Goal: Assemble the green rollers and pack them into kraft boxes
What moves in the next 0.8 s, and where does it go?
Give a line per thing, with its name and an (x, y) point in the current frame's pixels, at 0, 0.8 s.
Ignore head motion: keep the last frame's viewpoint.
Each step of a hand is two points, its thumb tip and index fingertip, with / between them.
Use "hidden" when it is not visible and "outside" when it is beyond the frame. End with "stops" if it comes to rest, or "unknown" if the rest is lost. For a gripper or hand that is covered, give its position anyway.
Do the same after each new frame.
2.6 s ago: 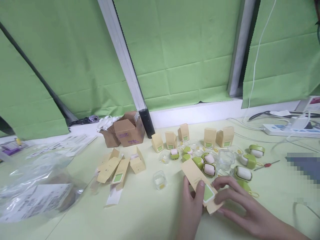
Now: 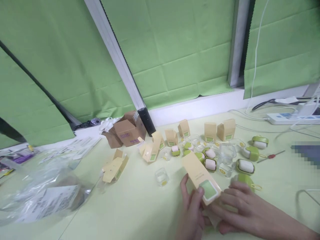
kraft box with green label: (201, 180) (205, 192)
left hand: (202, 187)/(187, 175) (203, 196)/(191, 186)
right hand: (219, 216)/(208, 213) (231, 195)/(219, 197)

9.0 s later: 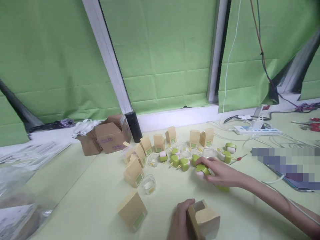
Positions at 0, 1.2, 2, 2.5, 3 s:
kraft box with green label: (203, 220) (209, 223) (209, 226) (203, 217) (206, 217)
green roller: (202, 171) (196, 179) (211, 198) hidden hidden
left hand: outside/(194, 203) outside/(193, 206) outside/(192, 205) outside/(199, 206) outside/(198, 211)
right hand: (206, 176)/(198, 168) (197, 190)/(189, 176) (215, 215)/(199, 190) (213, 208)/(204, 205) (218, 221)/(202, 197)

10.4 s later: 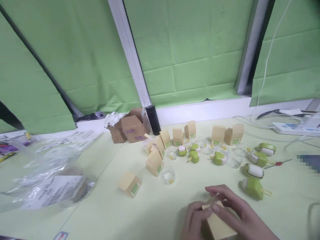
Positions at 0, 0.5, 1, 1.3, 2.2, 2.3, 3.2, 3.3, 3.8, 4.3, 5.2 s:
kraft box with green label: (154, 163) (154, 163) (154, 163) (154, 163) (154, 163) (154, 163) (220, 195) (220, 198) (221, 200) (219, 194) (218, 193)
kraft box with green label: (218, 220) (119, 205) (129, 181) (128, 185) stops
green roller: (219, 159) (219, 159) (219, 159) (217, 158) (207, 186) (207, 188) (219, 165) (218, 173) (216, 185) hidden hidden
clear plastic roller cover: (169, 176) (169, 176) (169, 176) (169, 176) (199, 191) (199, 193) (214, 171) (212, 177) hidden hidden hidden

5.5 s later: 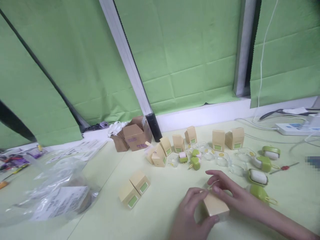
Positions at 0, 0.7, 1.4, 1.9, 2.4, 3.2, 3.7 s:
kraft box with green label: (158, 156) (158, 156) (158, 156) (158, 156) (158, 156) (172, 166) (193, 187)
kraft box with green label: (215, 205) (114, 188) (108, 192) (104, 195) (112, 207) stops
green roller: (195, 163) (195, 163) (195, 163) (195, 163) (195, 163) (210, 162) (221, 166)
left hand: (214, 221)/(209, 192) (116, 194)/(112, 183) (119, 170)/(113, 165) (113, 189)/(102, 187) (132, 180)/(120, 172) (173, 169)/(164, 159) (192, 195)/(188, 179)
right hand: (213, 184)/(206, 174) (217, 179)/(208, 168) (230, 166)/(223, 162) (232, 175)/(224, 172) (222, 167)/(216, 166) (207, 162)/(203, 158) (217, 154)/(216, 162)

